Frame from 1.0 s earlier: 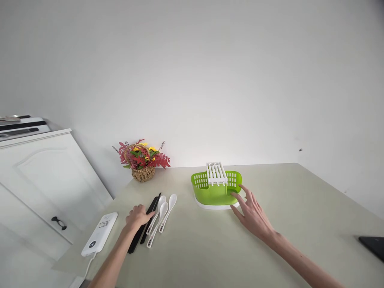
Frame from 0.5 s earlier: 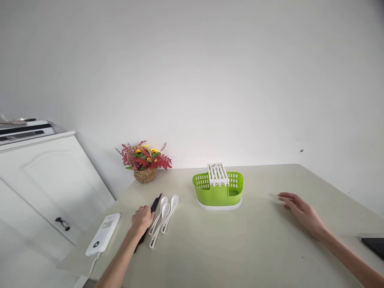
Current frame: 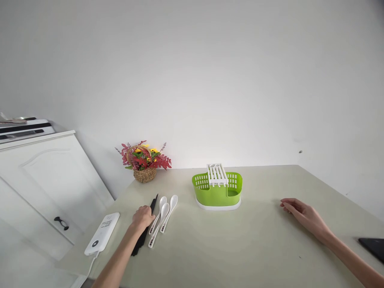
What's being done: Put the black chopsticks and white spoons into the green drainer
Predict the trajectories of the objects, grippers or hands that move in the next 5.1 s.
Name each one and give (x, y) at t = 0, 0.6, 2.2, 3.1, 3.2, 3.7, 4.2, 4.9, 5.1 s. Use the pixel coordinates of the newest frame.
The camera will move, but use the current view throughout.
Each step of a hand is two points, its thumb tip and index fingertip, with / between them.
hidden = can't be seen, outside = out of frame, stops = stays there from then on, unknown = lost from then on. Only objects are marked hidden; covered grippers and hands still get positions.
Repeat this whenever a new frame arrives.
pair of black chopsticks: (146, 225) (149, 207) (209, 213) (201, 214) (200, 215) (194, 240) stops
pair of black chopsticks: (147, 224) (151, 207) (210, 213) (202, 214) (201, 215) (196, 241) stops
pair of black chopsticks: (148, 223) (153, 208) (213, 213) (203, 215) (203, 216) (215, 241) stops
white plastic spoon: (158, 214) (158, 214) (158, 214) (158, 214) (158, 214) (158, 214) (166, 204) (245, 218) (248, 218)
white plastic spoon: (170, 212) (170, 212) (170, 212) (170, 212) (170, 212) (170, 212) (172, 201) (253, 216) (257, 215)
white plastic spoon: (160, 223) (160, 223) (160, 223) (160, 223) (160, 223) (160, 223) (170, 204) (251, 217) (255, 217)
left hand: (155, 214)/(150, 213) (149, 220)/(147, 216) (206, 225)/(205, 224) (197, 236)/(200, 228) (198, 233)/(198, 228) (169, 217)/(156, 217) (169, 216)/(169, 217) (241, 238)/(245, 235) (246, 239)/(249, 235)
right hand: (285, 204)/(281, 202) (284, 206)/(282, 205) (230, 202)/(227, 186) (255, 228)/(252, 211) (260, 232)/(256, 216) (264, 234)/(260, 224) (262, 237)/(258, 225) (256, 229)/(254, 214) (255, 229)/(252, 214)

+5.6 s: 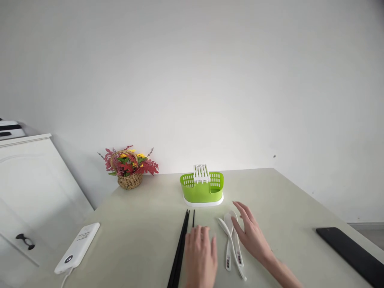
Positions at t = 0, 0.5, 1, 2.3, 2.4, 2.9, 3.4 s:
pair of black chopsticks: (178, 249) (178, 249) (178, 249) (172, 229) (172, 230) (192, 225) (207, 234)
left hand: (210, 237)/(211, 233) (172, 241)/(172, 243) (171, 240)/(171, 244) (165, 246)/(170, 244) (164, 246)/(169, 243) (197, 230)/(200, 231) (212, 240)/(215, 241)
right hand: (235, 217)/(232, 203) (222, 205)/(214, 194) (224, 207)/(220, 194) (252, 243)/(250, 238) (252, 243)/(250, 238) (225, 226)/(220, 220) (205, 218)/(211, 229)

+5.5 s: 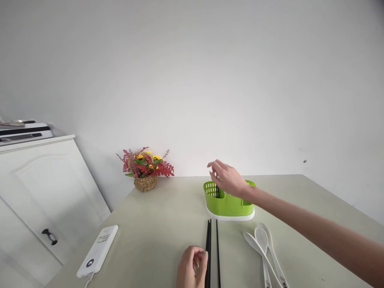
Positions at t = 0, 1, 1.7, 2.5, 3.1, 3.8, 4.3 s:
pair of black chopsticks: (208, 250) hidden (233, 256) (236, 223) (215, 183) (216, 179) (216, 179)
pair of black chopsticks: (215, 253) (215, 253) (215, 253) (215, 253) (215, 253) (215, 253) (231, 252)
right hand: (212, 172)/(208, 169) (247, 280)/outside (221, 213)/(232, 226) (240, 187)/(245, 200) (211, 161)/(214, 167) (215, 194)/(214, 198) (232, 215)/(236, 223)

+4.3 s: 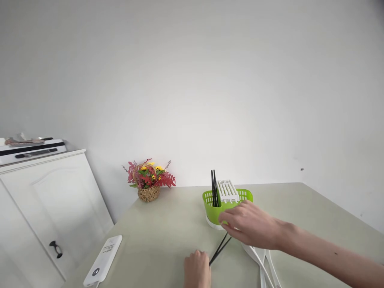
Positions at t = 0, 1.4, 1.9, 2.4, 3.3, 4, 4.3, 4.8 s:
pair of black chopsticks: (218, 250) (215, 208) (213, 192) (217, 187) stops
white plastic spoon: (259, 262) (259, 262) (259, 262) (259, 262) (259, 262) (243, 237) (220, 189) (214, 201)
left hand: (204, 267)/(210, 268) (213, 255)/(215, 249) (211, 254)/(216, 270) (212, 254)/(217, 273) (211, 254)/(215, 270) (211, 256)/(215, 272) stops
right hand: (226, 222)/(230, 230) (222, 182)/(228, 191) (210, 173)/(212, 178) (211, 175)/(209, 171) (262, 242)/(257, 240) (234, 216)/(242, 228) (220, 183)/(224, 186) (217, 199)/(215, 199)

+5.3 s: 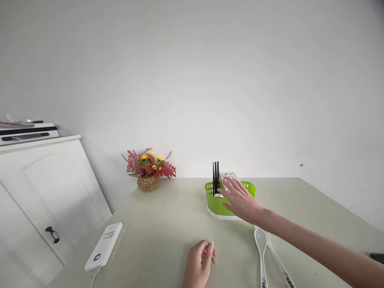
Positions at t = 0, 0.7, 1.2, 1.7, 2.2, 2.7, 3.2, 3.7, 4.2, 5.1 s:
white plastic spoon: (278, 259) (278, 259) (281, 245) (288, 241) (233, 174) (232, 170) (236, 174) (239, 184) stops
white plastic spoon: (262, 253) (262, 253) (262, 253) (262, 253) (262, 253) (262, 253) (262, 253) (262, 253) (264, 245) (272, 145)
left hand: (214, 243)/(217, 258) (214, 242)/(217, 256) (215, 240)/(217, 256) (265, 237)/(259, 230) (196, 179)/(198, 179) (209, 179)/(208, 179) (212, 189)/(215, 188) (197, 205)/(199, 205) (268, 241)/(248, 217) (219, 159)/(208, 152)
right hand: (224, 202)/(218, 190) (270, 223)/(264, 219) (268, 218)/(266, 223) (257, 214)/(259, 224) (280, 218)/(276, 223) (286, 228)/(283, 231) stops

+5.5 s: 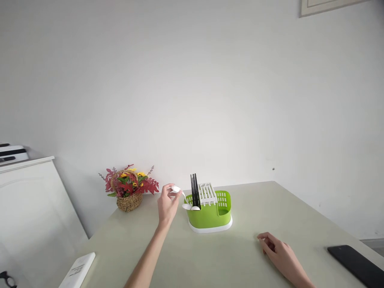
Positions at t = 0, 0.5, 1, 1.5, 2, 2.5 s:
green drainer basket: (209, 210) (209, 210) (209, 210) (209, 212) (221, 207) hidden
white plastic spoon: (179, 193) (183, 202) (180, 205) stops
left hand: (181, 191)/(175, 187) (186, 200)/(184, 199) (180, 220)/(180, 220) (196, 255)/(200, 260) (197, 258)/(201, 263) (198, 258)/(202, 263)
right hand: (260, 241)/(258, 243) (261, 242)/(259, 244) (261, 242)/(260, 244) (225, 229)/(224, 214) (231, 218)/(229, 212) unknown

